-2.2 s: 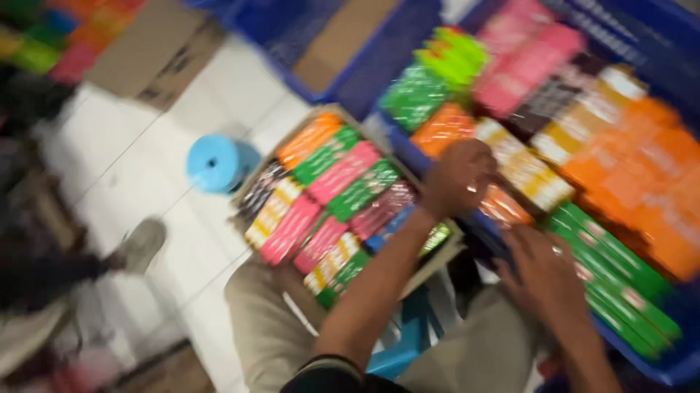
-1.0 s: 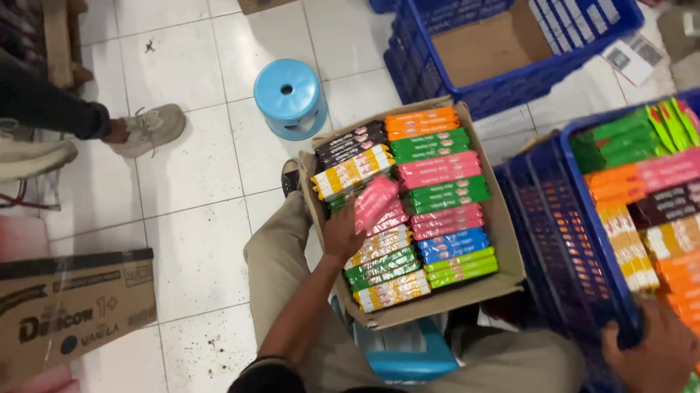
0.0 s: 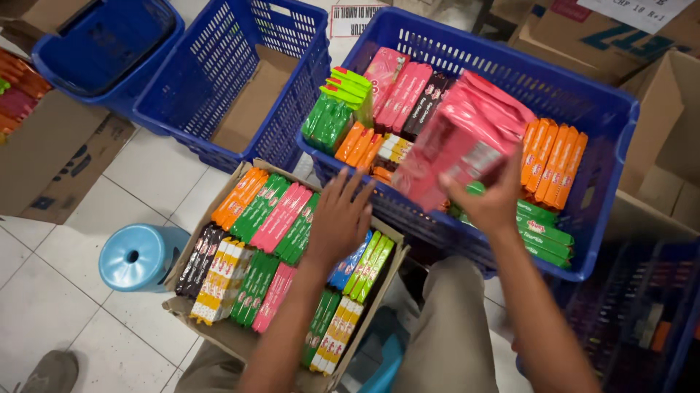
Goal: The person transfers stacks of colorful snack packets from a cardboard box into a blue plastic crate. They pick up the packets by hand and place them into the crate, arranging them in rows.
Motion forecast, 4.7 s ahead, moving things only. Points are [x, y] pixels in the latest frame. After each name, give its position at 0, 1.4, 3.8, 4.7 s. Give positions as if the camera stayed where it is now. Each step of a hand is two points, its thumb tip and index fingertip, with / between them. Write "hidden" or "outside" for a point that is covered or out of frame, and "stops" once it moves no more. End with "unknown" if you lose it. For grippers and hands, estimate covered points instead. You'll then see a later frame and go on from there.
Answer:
stack of pink wafer packets: [464, 142] [411, 174] [421, 183] [421, 183]
stack of yellow-white wafer packets: [219, 281] [219, 281] [238, 270] [507, 198]
left hand: [373, 210]/[376, 185] [386, 191]/[365, 159] [247, 302]/[216, 281] [442, 204]/[439, 184]
right hand: [442, 195]/[489, 149] [415, 203]/[410, 157] [532, 239]/[515, 213] [506, 218]/[528, 173]

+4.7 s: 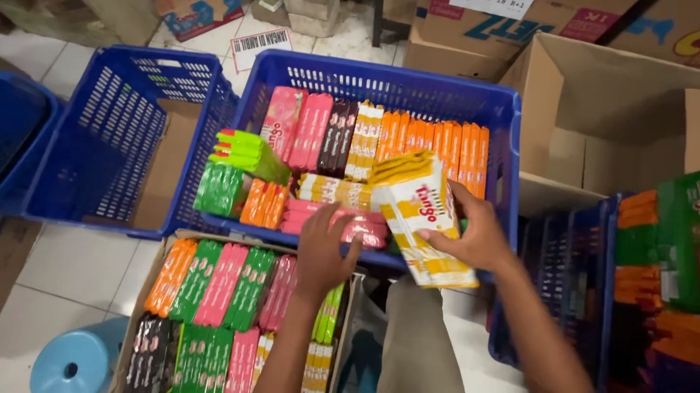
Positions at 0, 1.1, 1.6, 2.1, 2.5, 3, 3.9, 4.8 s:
stack of yellow-white wafer packets: [421, 219] [432, 197] hidden hidden hidden [456, 208] stops
stack of dark brown wafer packets: [150, 354] [150, 354] [150, 354] [149, 357] [159, 381] [365, 307] [348, 174] [337, 187]
left hand: [364, 239]/[356, 219] [360, 216]/[338, 201] [280, 315]/[264, 305] [177, 364]/[159, 349] [181, 384]/[155, 373] [239, 379]/[236, 356] [334, 219]/[320, 203] [311, 337]/[310, 328]
right hand: [422, 242]/[433, 191] [418, 219]/[421, 185] unknown

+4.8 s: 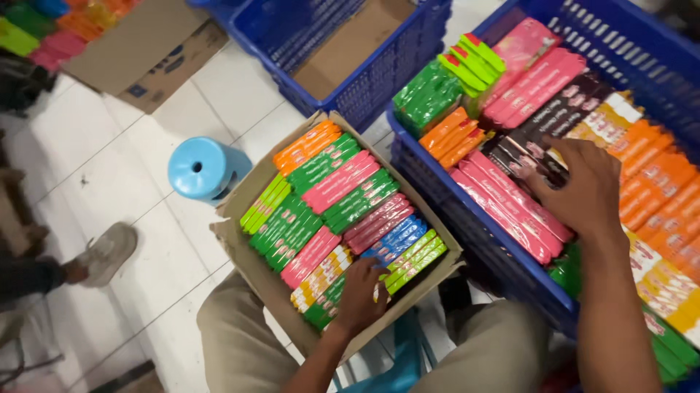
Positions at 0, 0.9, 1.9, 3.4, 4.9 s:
stack of dark brown wafer packets: [530, 166] outside outside [567, 101] [577, 103]
left hand: [388, 282]/[391, 274] [493, 191]/[496, 156] [492, 188]/[498, 158] [493, 192]/[492, 168] [350, 232]/[354, 212]
right hand: [527, 177]/[544, 149] [684, 159]/outside outside [547, 97]/[598, 74] [510, 243]/[529, 228]

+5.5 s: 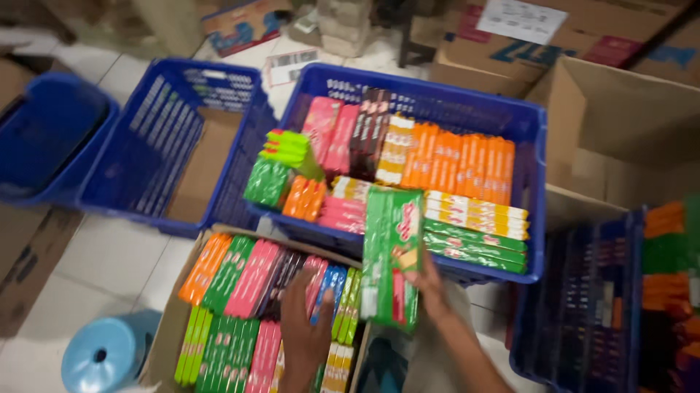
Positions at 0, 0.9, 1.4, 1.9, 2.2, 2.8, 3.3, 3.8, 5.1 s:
stack of green wafer packets: [393, 257] [359, 176] [350, 180] [370, 180] stops
stack of pink wafer packets: [253, 278] [253, 278] [253, 278] [253, 278] [254, 275] [283, 308] [436, 214] [503, 148] [510, 143]
left hand: [332, 298]/[319, 275] [386, 223]/[378, 205] [373, 216]/[364, 193] [283, 301]/[262, 289] [271, 297]/[254, 277] [288, 335]/[279, 323] [356, 274]/[344, 247] [409, 230]/[395, 191] [385, 226]/[377, 203]
right hand: [405, 274]/[413, 239] [375, 201]/[366, 168] [361, 195]/[361, 168] [380, 254]/[374, 233] [382, 248]/[378, 225] [355, 298]/[354, 286] [451, 236]/[453, 205] [487, 144]/[512, 126] [415, 231]/[405, 207]

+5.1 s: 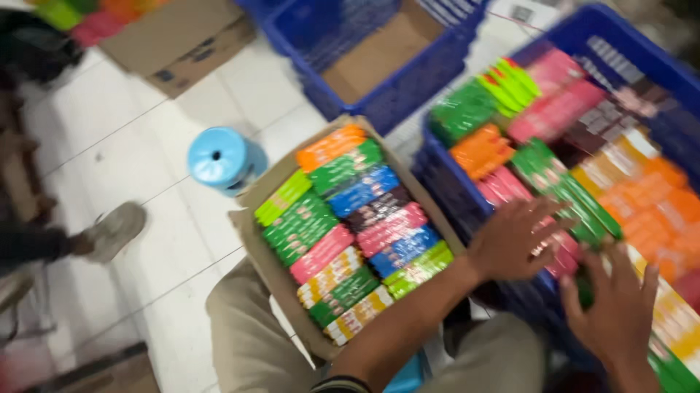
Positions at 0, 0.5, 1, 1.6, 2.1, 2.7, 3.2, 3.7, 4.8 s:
stack of green wafer packets: [346, 167] [359, 158] [365, 173] [448, 278] outside outside outside stops
stack of orange wafer packets: [330, 146] [330, 146] [330, 146] [330, 146] [330, 146] [330, 146] [330, 146] [342, 146] [566, 221]
left hand: [551, 250]/[568, 223] [361, 196]/[354, 163] [364, 201]/[362, 181] [398, 244]/[395, 217] [555, 240]/[572, 203] [545, 232]/[569, 192] [537, 236]/[541, 226] [367, 309]/[366, 297] [434, 254]/[434, 239]

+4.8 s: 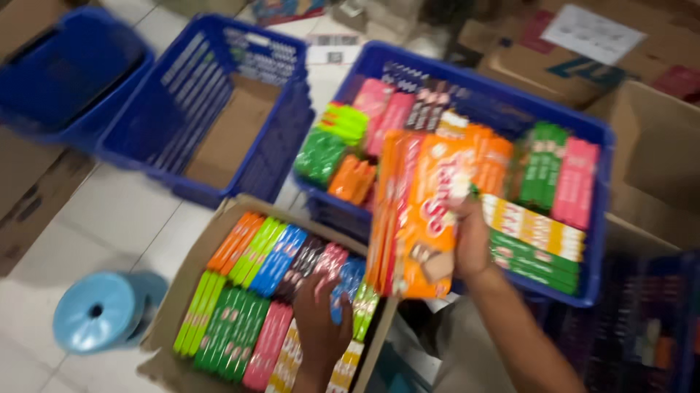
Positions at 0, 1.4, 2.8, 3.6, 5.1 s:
stack of orange wafer packets: [421, 213] [507, 163] stops
stack of yellow-white wafer packets: [346, 368] hidden [330, 373] [419, 298] [466, 169]
left hand: [348, 297]/[341, 284] [423, 223]/[422, 193] [346, 391]/[323, 366] [351, 272]/[346, 249] [382, 283]/[362, 259]
right hand: [449, 209]/[446, 189] [467, 180]/[474, 153] [432, 260]/[436, 227] [439, 298]/[434, 267] [425, 241]/[421, 207]

